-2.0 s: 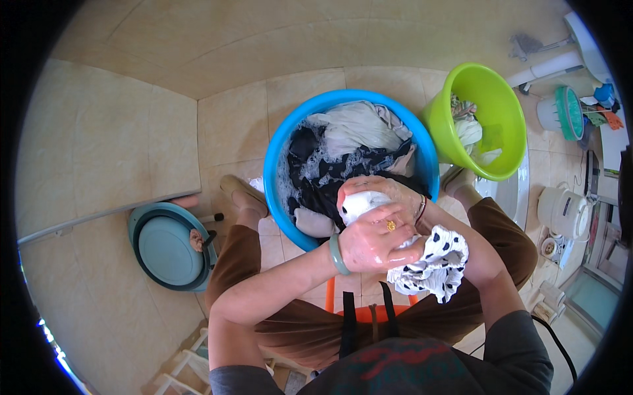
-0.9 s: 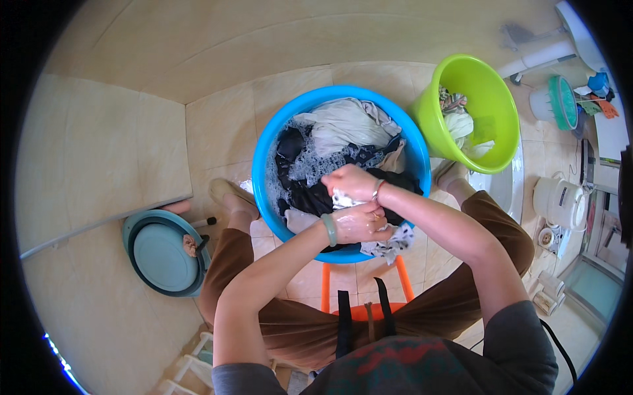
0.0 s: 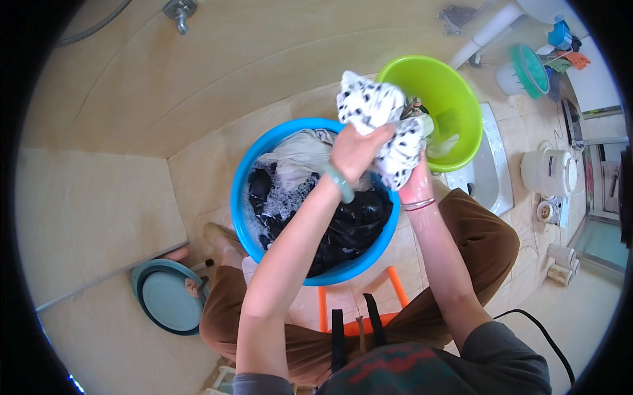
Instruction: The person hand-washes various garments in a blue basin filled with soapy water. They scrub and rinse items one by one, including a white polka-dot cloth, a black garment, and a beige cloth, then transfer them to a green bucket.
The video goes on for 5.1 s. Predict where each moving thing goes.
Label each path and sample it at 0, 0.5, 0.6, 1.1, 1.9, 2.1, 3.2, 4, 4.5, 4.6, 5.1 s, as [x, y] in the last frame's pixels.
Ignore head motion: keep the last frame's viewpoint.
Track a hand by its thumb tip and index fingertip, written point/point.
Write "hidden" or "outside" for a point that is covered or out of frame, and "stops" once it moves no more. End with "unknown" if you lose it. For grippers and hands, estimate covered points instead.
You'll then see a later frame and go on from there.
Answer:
white polka-dot cloth: [384, 120] [433, 113] [437, 111] [427, 103] stops
small black garment: [260, 185] [260, 185] [260, 185] [260, 185] [274, 186] [289, 194] [304, 191] [321, 208] [312, 203] [315, 212] [321, 214]
left hand: [393, 130]/[387, 118] [433, 131]/[432, 111] [430, 127]/[421, 109] [287, 182]/[277, 174] [271, 207]/[264, 200] [272, 210]/[266, 206] [276, 218]/[271, 211] [309, 204]/[300, 204] [302, 204]/[297, 198] [303, 208]/[307, 201] [322, 212]/[332, 211]
right hand: [414, 140]/[396, 127] [460, 129]/[447, 116] [466, 126]/[448, 117] [330, 149]/[323, 145] [305, 173]/[292, 182] [310, 176]/[308, 175] [323, 181]/[333, 176] [329, 199]/[335, 196] [331, 208]/[329, 186] [314, 222]/[312, 204] [321, 203]/[326, 202]

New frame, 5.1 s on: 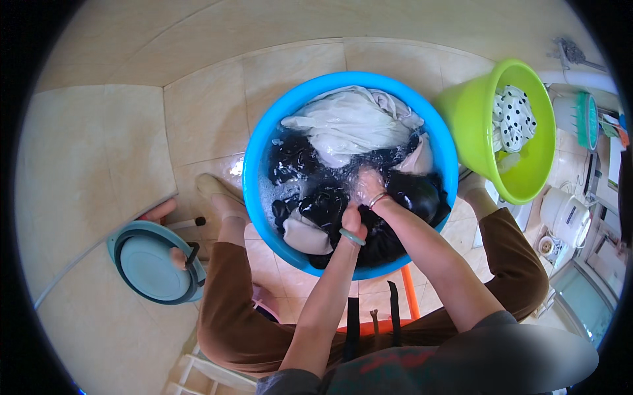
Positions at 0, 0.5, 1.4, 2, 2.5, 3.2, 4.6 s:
small black garment: [348, 190] [346, 191] [340, 204] [344, 210] [342, 201] [345, 184] [356, 202]
left hand: [352, 190]/[361, 189] [348, 198]/[359, 196] [337, 210]/[348, 200] [331, 217]/[343, 203] [338, 206]/[349, 198] [299, 195]/[319, 185] [335, 196]/[359, 188]
right hand: [351, 178]/[356, 177] [345, 183]/[353, 185] [343, 214]/[354, 210] [339, 225]/[349, 219] [342, 207]/[353, 203] [380, 171]/[375, 170] [374, 234]/[371, 226]

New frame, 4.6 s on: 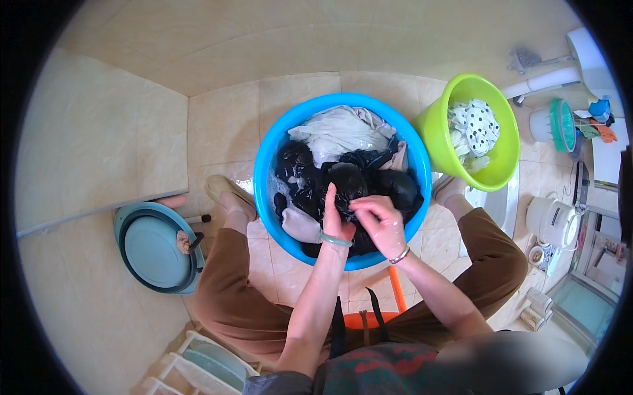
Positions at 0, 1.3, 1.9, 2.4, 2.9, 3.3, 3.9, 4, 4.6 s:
small black garment: [347, 188] [359, 186] [375, 210] [383, 221] [378, 214] [368, 191] [357, 179] [360, 178] [389, 189]
left hand: [331, 184]/[351, 180] [384, 206]/[380, 192] [375, 200]/[403, 190] [381, 197]/[405, 202] [399, 210]/[403, 209] [390, 213]/[378, 203] [378, 192]/[364, 188] [378, 192]/[364, 188] [360, 165]/[386, 153]
right hand: [361, 211]/[359, 204] [373, 147]/[349, 151] [416, 171]/[375, 138] [384, 154]/[363, 159] [353, 159]/[357, 180] [339, 159]/[352, 180] [341, 160]/[346, 171] [341, 162]/[343, 174] [373, 190]/[391, 183]

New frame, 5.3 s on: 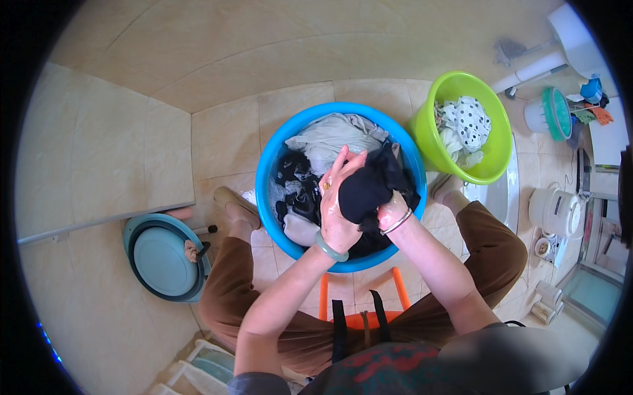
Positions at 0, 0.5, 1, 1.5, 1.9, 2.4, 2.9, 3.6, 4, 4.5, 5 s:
small black garment: [372, 188] [395, 254] [339, 193] [358, 156] [463, 121] [446, 117] stops
beige cloth: [396, 150] [396, 150] [396, 150] hidden hidden hidden [393, 166] [337, 177] [338, 187] [336, 185] [343, 196]
left hand: [370, 196]/[369, 173] [373, 240]/[382, 215] [357, 204]/[349, 182] [346, 171]/[352, 163] [455, 131]/[443, 112] [395, 147]/[395, 131] [339, 187]/[341, 179] [328, 183]/[320, 171] [329, 192]/[326, 183] [328, 177]/[342, 174] [324, 187]/[334, 187]
right hand: [367, 164]/[346, 154] [341, 200]/[325, 201] [353, 180]/[343, 177] [380, 172]/[376, 156] [465, 136]/[466, 129] [431, 132]/[430, 125] [403, 169]/[402, 160] [358, 180]/[354, 166] [343, 186]/[342, 186] [311, 230]/[313, 222] [340, 173]/[344, 178]

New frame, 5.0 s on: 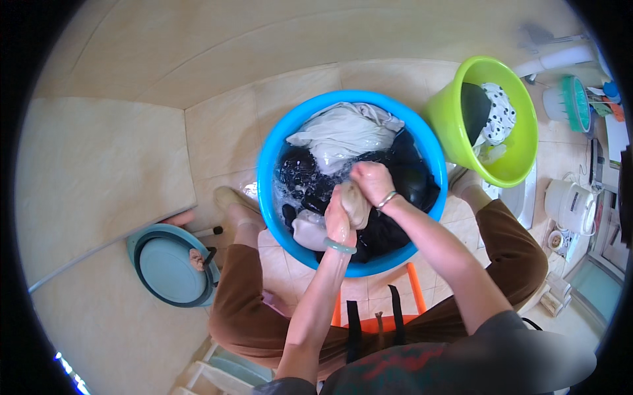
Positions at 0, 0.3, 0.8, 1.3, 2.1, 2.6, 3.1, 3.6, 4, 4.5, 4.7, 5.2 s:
beige cloth: [354, 202] [342, 191] [345, 199] [355, 204] [338, 193] [363, 212] [374, 223] [383, 216] [386, 214] [391, 220] [382, 217] [372, 212]
left hand: [332, 189]/[343, 186] [325, 188]/[322, 180] [336, 179]/[348, 175] [333, 186]/[344, 182] [325, 193]/[331, 189] [343, 207]/[359, 193] [372, 218]/[383, 214] [391, 225]/[399, 227] [376, 222]/[395, 218] [392, 236]/[412, 241] [404, 235]/[394, 251] [390, 226]/[380, 219]
right hand: [349, 171]/[354, 175] [358, 186]/[360, 177] [329, 238]/[336, 230] [344, 165]/[354, 173] [350, 213]/[352, 209] [364, 187]/[361, 185] [360, 199]/[353, 193] [382, 170]/[359, 178] [419, 180]/[379, 181] [368, 196]/[345, 181] [361, 180]/[355, 205] [361, 166]/[366, 202]

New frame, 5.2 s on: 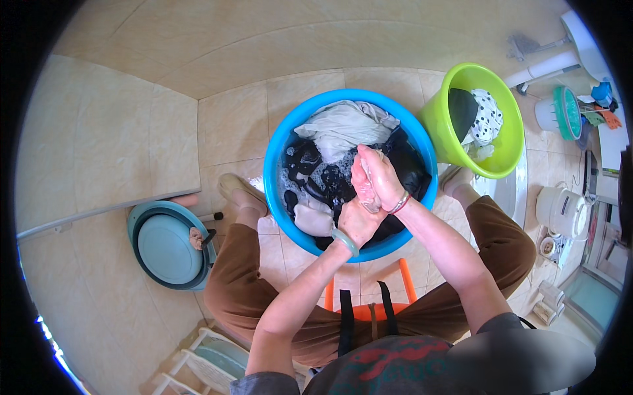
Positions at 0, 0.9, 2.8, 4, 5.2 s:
beige cloth: [370, 193] [417, 143] [475, 129] stops
small off-white cloth: [314, 217] [314, 217] [360, 164] [340, 184] [351, 171]
left hand: [386, 207]/[376, 201] [393, 135]/[398, 128] [321, 182]/[321, 174] [324, 159]/[341, 164] [340, 175]/[335, 168]
right hand: [362, 144]/[365, 176] [432, 134]/[427, 126] [389, 158]/[390, 149] [317, 236]/[324, 228] [360, 164]/[362, 162]

